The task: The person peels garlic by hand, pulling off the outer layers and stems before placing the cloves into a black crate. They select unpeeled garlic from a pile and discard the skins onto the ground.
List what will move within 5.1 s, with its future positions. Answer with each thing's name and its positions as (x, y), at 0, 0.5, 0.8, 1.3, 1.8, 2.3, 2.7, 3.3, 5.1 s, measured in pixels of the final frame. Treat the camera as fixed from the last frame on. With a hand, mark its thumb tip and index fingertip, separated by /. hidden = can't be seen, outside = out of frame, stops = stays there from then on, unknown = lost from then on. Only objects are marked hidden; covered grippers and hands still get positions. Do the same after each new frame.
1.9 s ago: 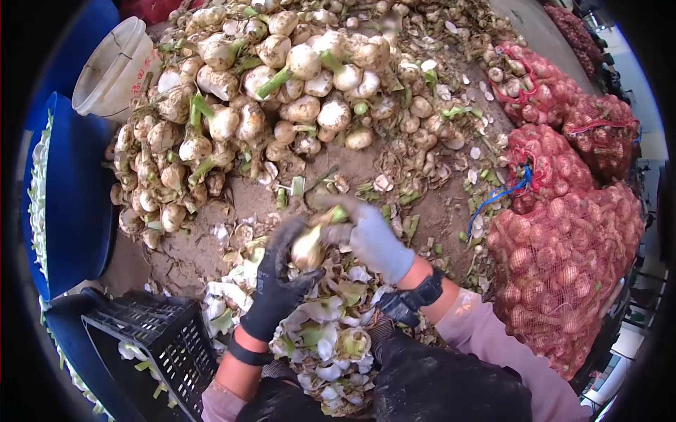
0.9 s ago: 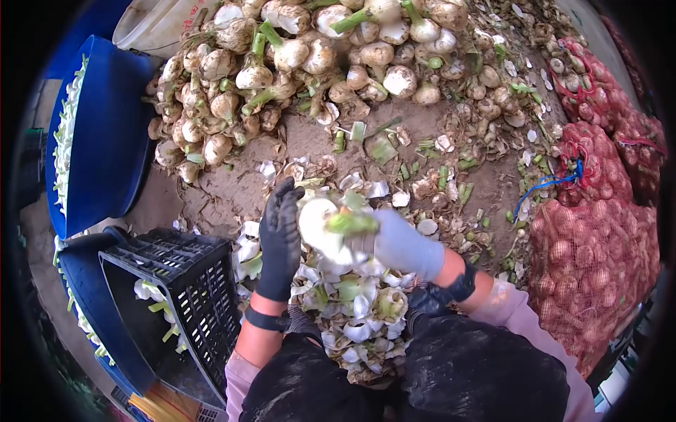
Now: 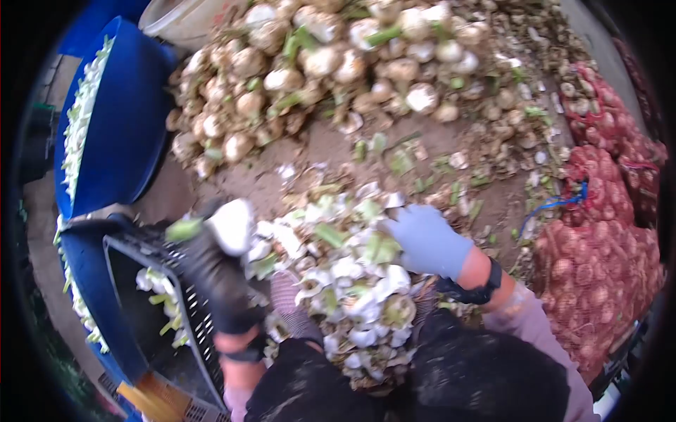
garlic bulb with green stem: (229, 227) (157, 335) hidden hidden hidden hidden hidden hidden hidden
garlic bulb with green stem: (421, 98) (345, 202) (350, 233) (338, 234) (334, 220) (328, 217) (328, 232) (296, 216) hidden
garlic bulb with green stem: (446, 112) (446, 112) (446, 112) (446, 112) (446, 112) (446, 112) (446, 112) (446, 112) (334, 218)
left hand: (194, 231)/(200, 210) (331, 225)/(323, 194) (363, 252)/(355, 205) (354, 259)/(339, 207) (311, 223)/(317, 193) (310, 221)/(325, 193) (312, 217)/(313, 198) (265, 206)/(289, 194) (342, 216)/(335, 192)
right hand: (402, 248)/(389, 225) (366, 204)/(354, 163) (363, 216)/(361, 212) (362, 231)/(358, 237) (367, 229)/(361, 207) (356, 225)/(357, 203) (354, 252)/(343, 235) (390, 316)/(372, 311) (367, 227)/(369, 209)

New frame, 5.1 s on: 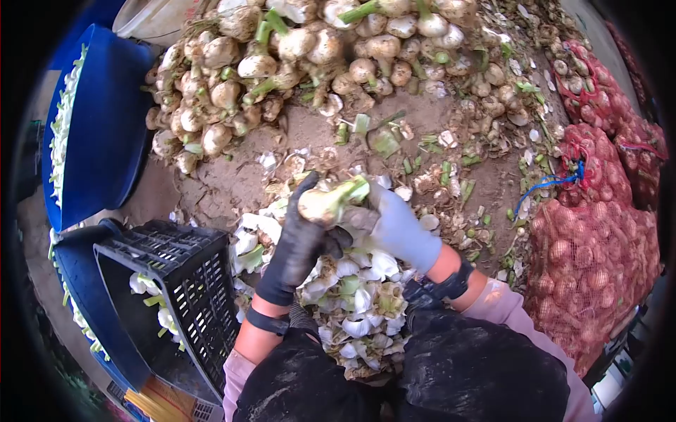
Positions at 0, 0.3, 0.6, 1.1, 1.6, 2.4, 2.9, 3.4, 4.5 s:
garlic bulb with green stem: (320, 205) (336, 198) (308, 205) (321, 212) (349, 245) (318, 213) (100, 307) hidden hidden
heap of garlic skins: (354, 295) (354, 295) (354, 295) (354, 295) (354, 295) (354, 295) (354, 295) (352, 318) hidden
left hand: (323, 204)/(317, 178) (323, 216)/(325, 198) (316, 215)/(303, 193) (301, 205)/(326, 198) (361, 270)/(354, 216) (295, 213)/(304, 191) (94, 311)/(83, 293) (321, 343)/(317, 323) (405, 192)/(399, 137)
right hand: (352, 214)/(353, 194) (347, 236)/(343, 218) (345, 231)/(341, 197) (362, 214)/(349, 201) (385, 178)/(376, 154) (419, 178)/(414, 147) (360, 202)/(357, 187) (372, 272)/(361, 265) (415, 148)/(406, 167)

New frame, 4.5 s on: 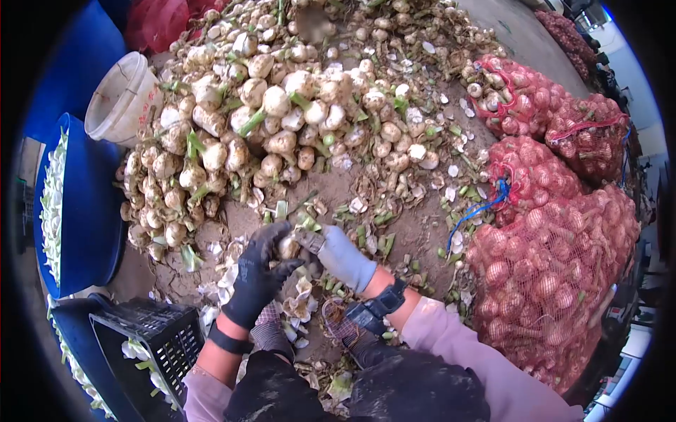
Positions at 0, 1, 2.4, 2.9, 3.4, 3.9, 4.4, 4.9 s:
garlic bulb with pale stem: (293, 244) (240, 266) (221, 272) (229, 272) (229, 271) (230, 267) (235, 268) (218, 266)
left hand: (301, 266)/(285, 227) (213, 264)/(240, 252) (204, 270)/(212, 250) (239, 280)/(224, 256) (227, 272)/(226, 254) (228, 269)/(225, 250) (231, 274)/(226, 248) (194, 266)/(203, 250)
right hand: (298, 233)/(299, 246) (258, 266)/(262, 257) (251, 290)/(253, 270) (255, 278)/(245, 258) (250, 273)/(254, 264) (257, 274)/(259, 268) (259, 251)/(259, 245) (311, 224)/(305, 219)

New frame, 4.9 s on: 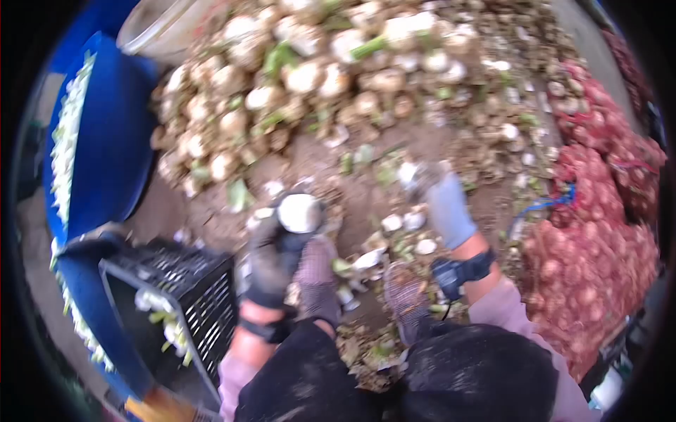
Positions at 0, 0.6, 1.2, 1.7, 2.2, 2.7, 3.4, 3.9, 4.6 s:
garlic bulb with pale stem: hidden hidden (350, 231) (343, 234) (343, 228) (349, 234) (263, 204) hidden hidden
small brownish garlic bulb: (367, 103) (367, 103) (367, 103) (367, 103) (367, 103) (367, 103) (367, 103) (364, 131) (335, 219)
left hand: (266, 210)/(279, 191) (341, 213)/(339, 192) (357, 245)/(346, 209) (362, 256)/(345, 214) (314, 212)/(350, 203) (334, 222)/(330, 199) (223, 197)/(253, 180) (315, 180)/(295, 143) (350, 238)/(332, 198)
right hand: (413, 180)/(406, 172) (490, 167)/(485, 151) (366, 222)/(374, 223) (360, 222)/(361, 234) (371, 226)/(374, 213) (356, 252)/(349, 240) (390, 274)/(381, 257) (373, 130)/(367, 119) (350, 211)/(349, 224)

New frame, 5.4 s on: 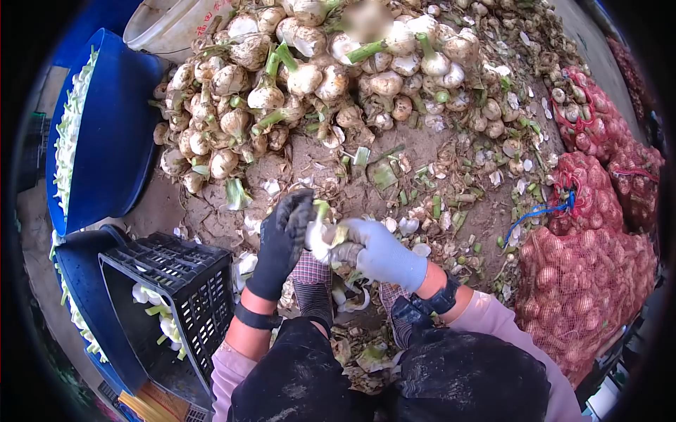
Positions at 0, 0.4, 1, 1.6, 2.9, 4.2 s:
small brownish garlic bulb: (319, 236) (315, 224) (320, 229) (250, 197) hidden hidden
garlic bulb with green stem: hidden hidden hidden hidden (358, 214) (315, 233)
left hand: (310, 215)/(313, 196) (319, 225)/(320, 205) (326, 235)/(318, 209) (222, 205)/(223, 185) (368, 236)/(357, 190) (337, 232)/(336, 218)
right hand: (337, 245)/(329, 235) (352, 222)/(344, 205) (354, 230)/(352, 222) (380, 231)/(386, 228) (368, 198)/(365, 202) (348, 257)/(347, 247)

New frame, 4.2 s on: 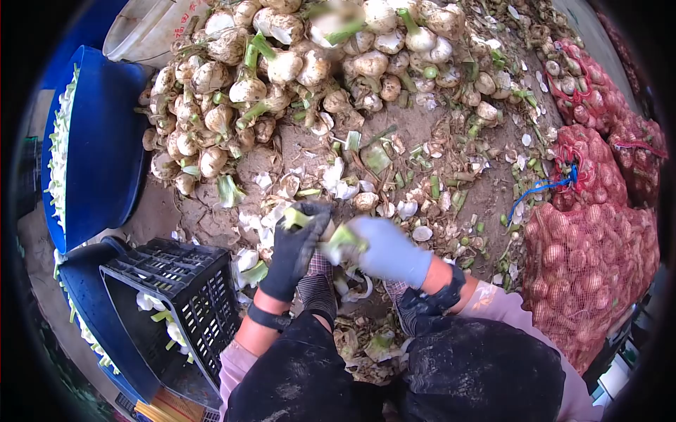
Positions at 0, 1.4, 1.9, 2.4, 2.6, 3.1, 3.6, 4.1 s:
garlic bulb with green stem: (308, 224) (159, 187) hidden hidden hidden hidden hidden hidden
small garlic bulb with thin stem: hidden hidden (372, 200) (343, 219) (338, 216) (330, 221) (326, 230) (327, 224)
left hand: (330, 221)/(329, 206) (123, 208)/(150, 165) (329, 218)/(318, 187) (350, 237)/(339, 200) (348, 237)/(337, 198) (314, 217)/(336, 208) (311, 215)/(305, 190) (316, 228)/(311, 212)
right hand: (344, 246)/(343, 235) (412, 288)/(398, 283) (380, 191)/(369, 191) (352, 211)/(350, 220) (358, 216)/(351, 224) (353, 221)/(357, 216) (339, 238)/(332, 229) (382, 186)/(387, 176)

